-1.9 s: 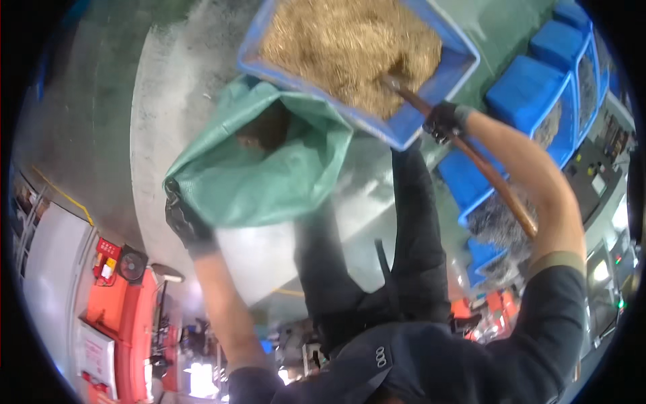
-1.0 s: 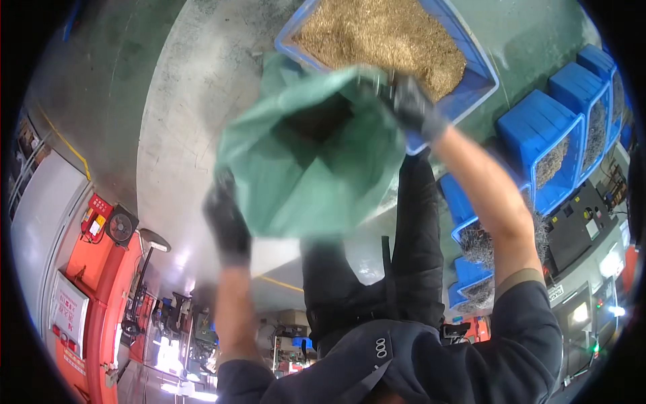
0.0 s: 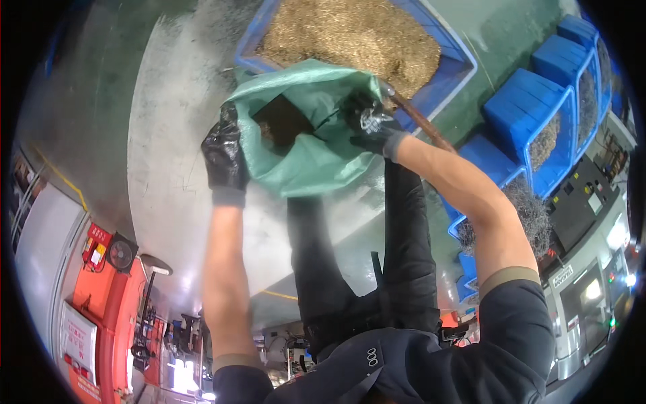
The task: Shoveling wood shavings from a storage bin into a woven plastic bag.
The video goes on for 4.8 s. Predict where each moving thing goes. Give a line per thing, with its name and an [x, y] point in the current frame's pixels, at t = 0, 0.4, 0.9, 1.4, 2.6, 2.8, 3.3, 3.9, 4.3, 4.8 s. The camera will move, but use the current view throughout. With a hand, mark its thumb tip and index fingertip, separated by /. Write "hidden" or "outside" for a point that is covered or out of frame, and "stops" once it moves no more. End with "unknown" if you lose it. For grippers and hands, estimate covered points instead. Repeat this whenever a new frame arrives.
green woven plastic bag: [303, 129] [297, 132] [298, 131] [292, 144] [291, 140] [294, 139] [319, 114] [270, 126] [254, 132] [256, 138]
metal shovel with wooden handle: [414, 114] [403, 97] [393, 94] [392, 94] [433, 104] [446, 106] [504, 125] [429, 136] [348, 148] [368, 151]
left hand: [236, 123]/[239, 122] [214, 148]/[217, 137] [209, 142]/[219, 142] [220, 177]/[207, 162] [202, 156]/[222, 154] [214, 151]/[218, 145] [249, 84]/[256, 99] [279, 71]/[284, 91] [291, 142]/[298, 136] [250, 155]/[246, 135]
right hand: [349, 137]/[343, 110] [391, 109]/[399, 105] [382, 107]/[389, 108] [390, 115]/[395, 115] [432, 122]/[435, 125] [441, 122]/[445, 123] [497, 139]/[497, 138] [442, 147]/[444, 136] [374, 155]/[372, 135] [402, 163]/[410, 164]

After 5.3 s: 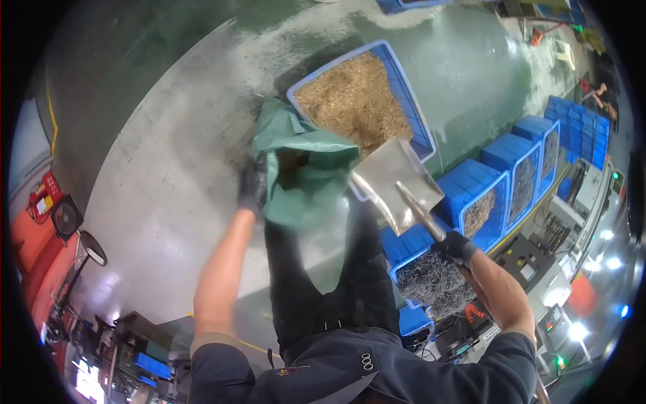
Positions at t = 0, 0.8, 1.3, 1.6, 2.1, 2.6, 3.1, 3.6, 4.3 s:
green woven plastic bag: [301, 167] [297, 162] [301, 162] [302, 167] [314, 166] [331, 152] [294, 144] [282, 141] [302, 160]
metal shovel with wooden handle: [426, 218] [351, 141] [351, 146] [362, 161] [402, 171] [432, 196] [390, 202] [380, 199] [427, 204]
left hand: [261, 164]/[263, 154] [252, 183]/[250, 174] [253, 188]/[245, 167] [255, 179]/[247, 164] [267, 153]/[272, 152] [311, 123]/[307, 125] [318, 130]/[312, 129] [270, 147]/[270, 143] [267, 149]/[263, 157]
right hand: [430, 247]/[436, 248] [353, 151]/[356, 156] [347, 152]/[349, 154] [361, 168]/[363, 170] [400, 181]/[402, 180] [429, 206]/[430, 206] [393, 214]/[395, 210] [390, 224]/[393, 226] [434, 232]/[436, 232]

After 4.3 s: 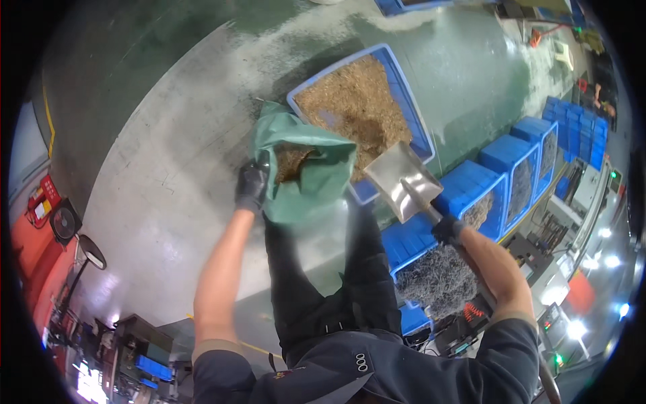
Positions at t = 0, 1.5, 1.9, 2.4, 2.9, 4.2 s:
green woven plastic bag: [303, 167] [302, 164] [302, 164] [300, 169] [316, 155] [290, 184]
metal shovel with wooden handle: [426, 207] [410, 174] [396, 158] [409, 159] [409, 159] [388, 139]
left hand: [268, 156]/[264, 163] [325, 76]/[319, 66] [323, 74]/[317, 61] [330, 111]/[330, 87] [301, 114]/[298, 89] [252, 207]/[247, 199]
right hand: [433, 235]/[435, 235] [444, 229]/[447, 231] [420, 195]/[421, 196] [340, 172]/[341, 169] [361, 158]/[363, 163] [384, 144]/[381, 138]

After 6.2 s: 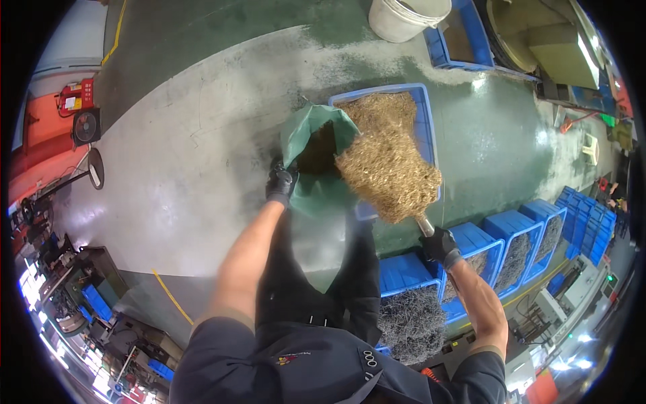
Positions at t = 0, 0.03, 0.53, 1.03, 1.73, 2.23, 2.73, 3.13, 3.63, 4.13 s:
green woven plastic bag: [316, 157] [314, 156] [313, 152] [309, 152] [318, 165] [314, 174] [314, 174] [314, 174] [314, 174] [325, 164]
metal shovel with wooden handle: [425, 226] [423, 226] [380, 197] [383, 202] [418, 214] [398, 186] [401, 151] [400, 153] [400, 179] [420, 208]
left hand: [293, 164]/[284, 162] [294, 164]/[285, 161] [305, 176]/[303, 172] [297, 184]/[299, 183] [293, 180]/[288, 179] [338, 108]/[333, 91] [365, 96]/[364, 83] [364, 94]/[363, 81] [346, 140]/[356, 119] [347, 115]/[347, 95]
right hand: [423, 238]/[429, 239] [420, 237]/[426, 238] [390, 213]/[398, 212] [403, 215]/[411, 215] [412, 239]/[415, 246] [388, 201]/[391, 208] [395, 163]/[398, 168] [394, 166]/[396, 166] [397, 195]/[398, 195] [418, 225]/[419, 225]

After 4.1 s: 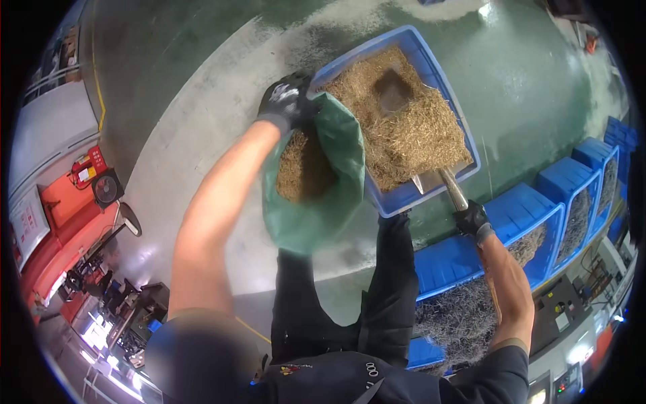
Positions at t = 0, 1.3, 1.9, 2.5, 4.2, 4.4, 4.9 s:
green woven plastic bag: [313, 172] [295, 164] [303, 164] [317, 176] stops
metal shovel with wooden handle: [454, 192] [404, 206] [477, 209] [486, 151] [446, 158] stops
left hand: [316, 103]/[309, 78] [280, 196]/[280, 194] [277, 199]/[278, 195] [318, 264]/[311, 252] [389, 206]/[385, 196] [390, 202]/[386, 193] [385, 210]/[381, 200]
right hand: [457, 212]/[459, 211] [426, 243]/[433, 236] [499, 240]/[505, 237] [497, 159]/[501, 157] [453, 165]/[457, 164] [449, 154]/[451, 153] [450, 156]/[451, 154]

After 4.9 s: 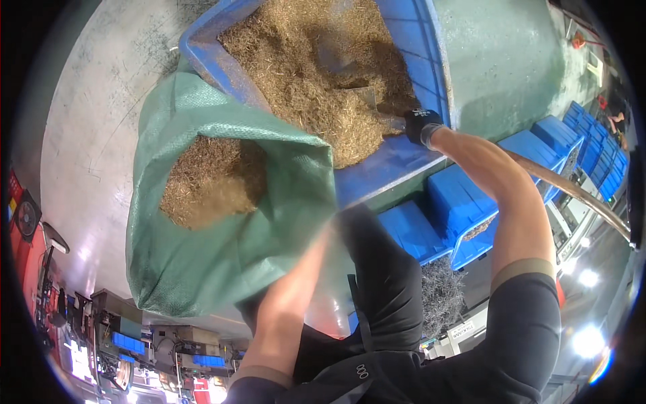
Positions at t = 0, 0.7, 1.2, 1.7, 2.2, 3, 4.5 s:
green woven plastic bag: [227, 197] [227, 197] [227, 197] [211, 192] [197, 198] [187, 188] [200, 202]
metal shovel with wooden handle: [401, 123] [409, 130] [449, 141] [463, 215] [348, 231] [364, 255] [352, 172]
left hand: [320, 192]/[314, 178] [287, 273]/[282, 256] [209, 288]/[206, 267] [213, 252]/[212, 246] [246, 280]/[241, 273] [226, 274]/[227, 269] [66, 178]/[69, 144]
right hand: [410, 126]/[409, 122] [420, 140]/[418, 136] [460, 161]/[454, 151] [470, 234]/[469, 219] [382, 265]/[386, 255] [404, 289]/[409, 279] [361, 205]/[363, 202]

